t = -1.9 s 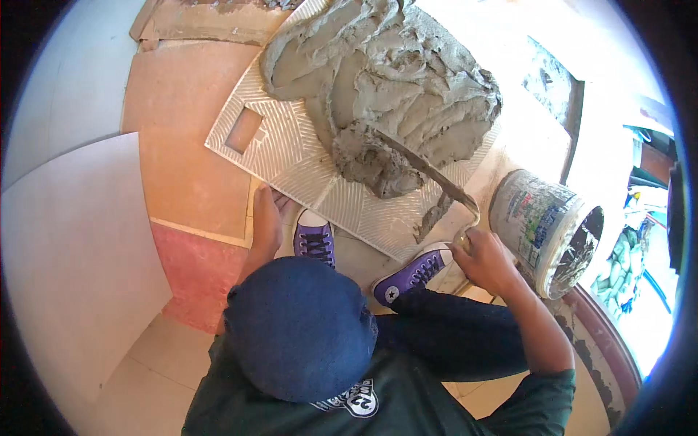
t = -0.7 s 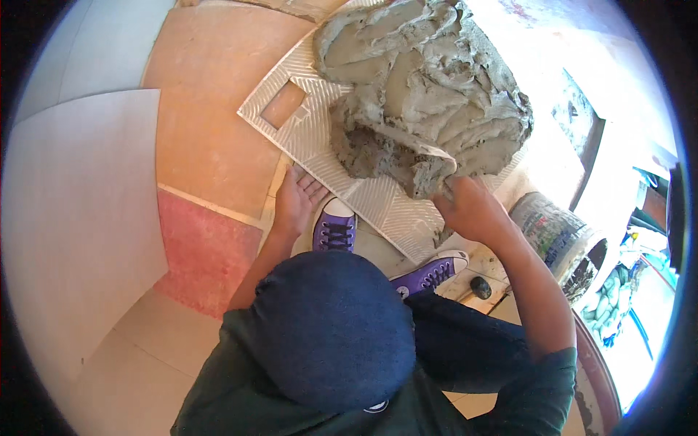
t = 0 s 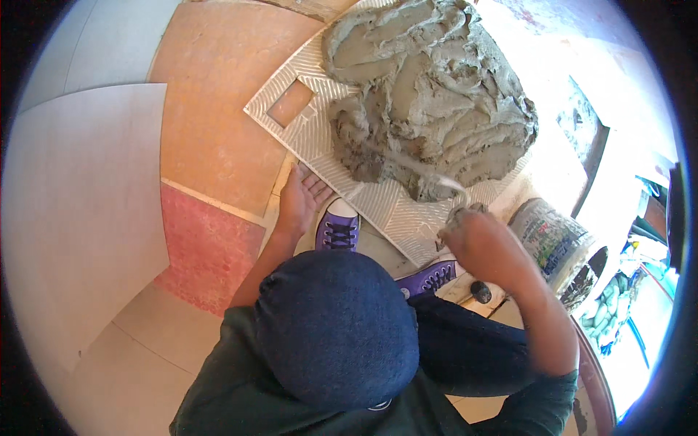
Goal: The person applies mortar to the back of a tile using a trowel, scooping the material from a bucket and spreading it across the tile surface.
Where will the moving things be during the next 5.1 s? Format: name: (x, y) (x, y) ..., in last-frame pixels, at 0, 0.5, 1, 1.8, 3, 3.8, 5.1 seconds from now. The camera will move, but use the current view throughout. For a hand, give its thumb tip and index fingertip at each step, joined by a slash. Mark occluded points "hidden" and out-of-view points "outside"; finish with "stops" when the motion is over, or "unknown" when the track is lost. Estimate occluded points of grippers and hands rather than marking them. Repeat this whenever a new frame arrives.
pointed steel trowel with wooden handle: (438, 180) (431, 176) (437, 130) (494, 142) (493, 181) (496, 176) (501, 230)
left hand: (294, 165)/(315, 161) (293, 164)/(314, 162) (293, 164)/(314, 161) (293, 161)/(310, 159) (293, 161)/(306, 159) (295, 159)/(312, 159) (298, 151)/(311, 156)
right hand: (445, 231)/(460, 230) (434, 233)/(452, 235) (431, 173)/(458, 205) (503, 203)/(513, 196) (521, 237)/(526, 231) (490, 226)/(498, 225) (488, 273)/(495, 274)

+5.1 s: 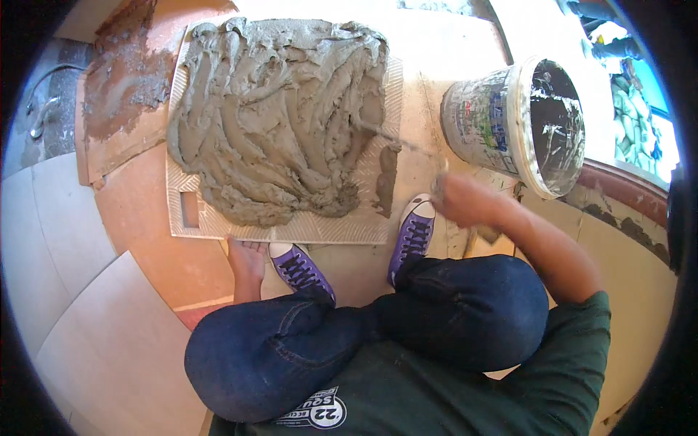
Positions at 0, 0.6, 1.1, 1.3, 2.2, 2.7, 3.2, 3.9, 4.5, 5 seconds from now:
pointed steel trowel with wooden handle: (420, 153) (383, 208) (413, 195) (421, 184) (399, 203) (419, 196) (425, 137) (591, 142) (565, 101) (510, 136)
white plastic mortar bucket: (515, 123) (515, 123) (515, 123) (515, 123) (515, 123) (515, 123) (515, 123) (515, 123) (531, 128) (529, 123)
left hand: (228, 232)/(245, 225) (230, 218)/(245, 210) (225, 231)/(240, 222) (224, 236)/(239, 228) (226, 237)/(241, 228) (225, 237)/(238, 230) (225, 238)/(238, 230) (234, 161)/(232, 179) (515, 77)/(495, 69) (518, 82)/(500, 62)
right hand: (441, 202)/(452, 195) (424, 233)/(430, 231) (439, 216)/(455, 211) (457, 212)/(469, 204) (441, 212)/(451, 206) (449, 217)/(459, 211) (445, 183)/(457, 183) (566, 225)/(568, 217) (573, 141)/(570, 138) (530, 175)/(529, 173)

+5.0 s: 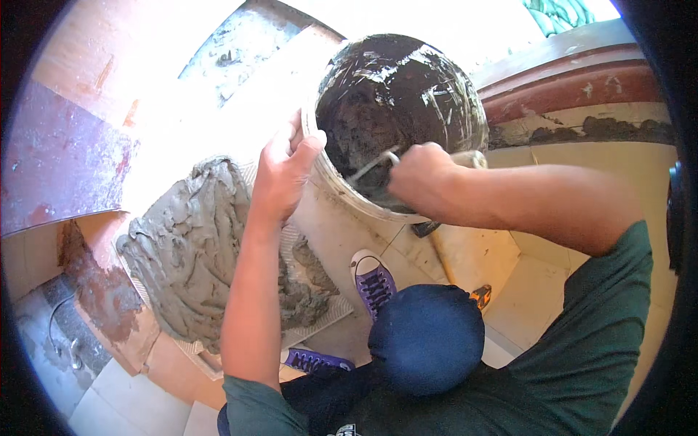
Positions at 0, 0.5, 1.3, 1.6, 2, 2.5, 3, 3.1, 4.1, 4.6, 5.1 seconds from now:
pointed steel trowel with wooden handle: (376, 166) (420, 111) hidden hidden hidden (491, 245) (470, 264) (466, 266) (487, 147) (341, 151) (245, 273)
white plastic mortar bucket: (393, 125) (421, 163) (428, 170) (429, 162) (424, 164) (430, 170) (439, 175) (439, 179) (384, 147) (376, 144) (376, 144)
left hand: (318, 134)/(304, 110) (395, 194)/(364, 132) (463, 244)/(426, 173) (479, 254)/(455, 185) (474, 261)/(451, 191) (468, 269)/(452, 202) (463, 267)/(451, 203) (460, 266)/(444, 201) (346, 140)/(321, 105) (162, 257)/(166, 268) (214, 389)/(222, 386)
right hand: (424, 188)/(424, 184) (448, 154)/(452, 149) (489, 204)/(487, 189) (486, 178)/(480, 151) (471, 181)/(466, 160) (456, 198)/(449, 186) (446, 209)/(435, 206) (447, 212)/(435, 211) (530, 204)/(510, 223) (424, 235)/(406, 228) (277, 282)/(291, 263)

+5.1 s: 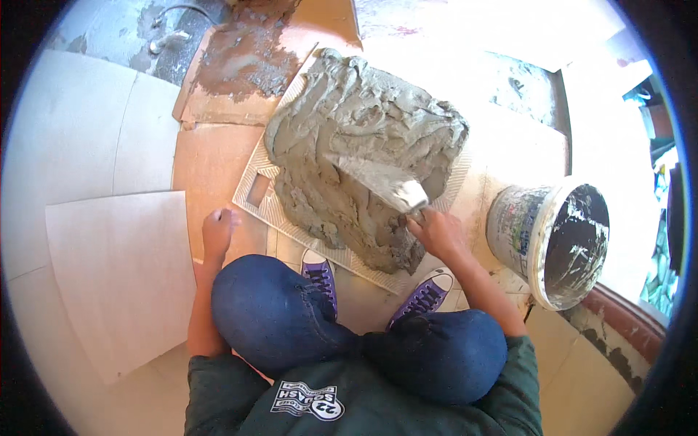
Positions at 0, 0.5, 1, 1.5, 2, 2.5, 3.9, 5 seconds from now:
pointed steel trowel with wooden handle: (398, 189) (395, 171) (432, 158) (421, 179) (465, 158) (478, 146) (450, 210) (405, 187)
left hand: (226, 209)/(232, 216) (259, 245)/(266, 246) (278, 237)/(288, 237) stops
right hand: (411, 221)/(429, 223) (407, 207)/(424, 216) (438, 189)/(457, 196) (431, 209)/(449, 213) (476, 162)/(485, 189) (479, 158)/(493, 172) (472, 210)/(468, 233) (406, 219)/(419, 228)

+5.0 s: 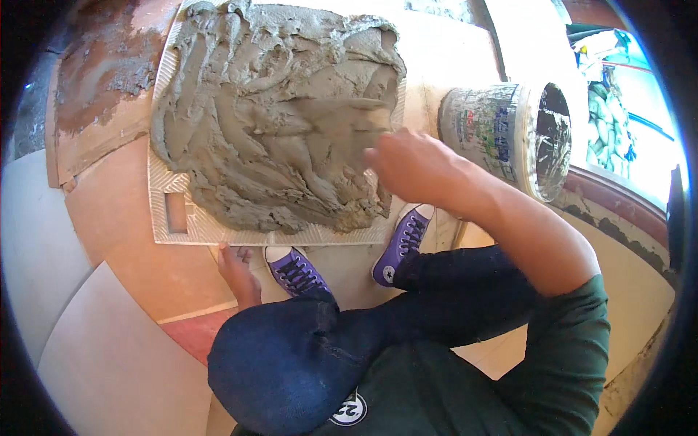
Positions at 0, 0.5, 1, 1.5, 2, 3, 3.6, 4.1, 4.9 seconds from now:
pointed steel trowel with wooden handle: (360, 129) (402, 221) (434, 194) (406, 249) (419, 215) (293, 204) (282, 195) (271, 228) (316, 216)
right hand: (379, 166)/(395, 171) (429, 213)/(436, 240) (456, 195)/(464, 217) (432, 241)/(440, 266) (456, 226)/(476, 237) (323, 214)/(340, 197) (312, 189)/(336, 185) (283, 212)/(317, 220) (337, 204)/(373, 202)

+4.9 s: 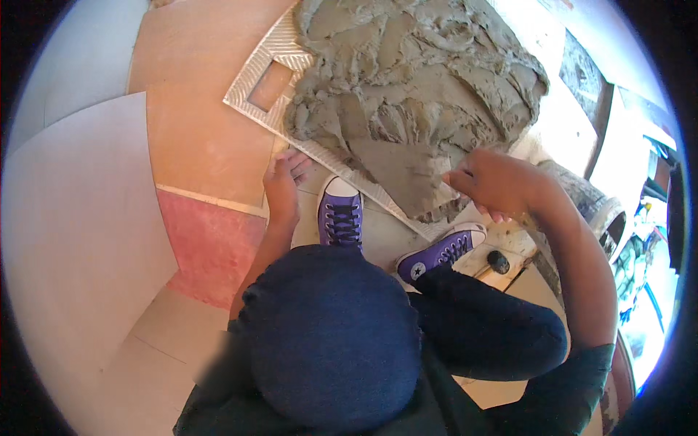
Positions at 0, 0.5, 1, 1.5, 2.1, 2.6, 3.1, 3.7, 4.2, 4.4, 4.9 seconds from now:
pointed steel trowel with wooden handle: (423, 181) (456, 213) (493, 162) (483, 197) (475, 188) (478, 236) (520, 213) (607, 64) (450, 36) (434, 3) outside
left hand: (280, 156)/(294, 152) (279, 154)/(291, 150) (275, 156)/(287, 152) (277, 154)/(289, 151) (280, 152)/(290, 149) (278, 154)/(288, 150) (275, 155)/(285, 150) (240, 140)/(235, 135) (230, 54)/(230, 62) (271, 27)/(266, 45) (276, 20)/(268, 46)
right hand: (453, 183)/(478, 202) (485, 214)/(500, 219) (519, 155)/(524, 185) (510, 209)/(519, 225) (504, 200)/(511, 222) (509, 243)/(521, 254) (540, 250)/(551, 249) (621, 150)/(616, 136) (499, 54)/(509, 63) (474, 2)/(492, 22) outside

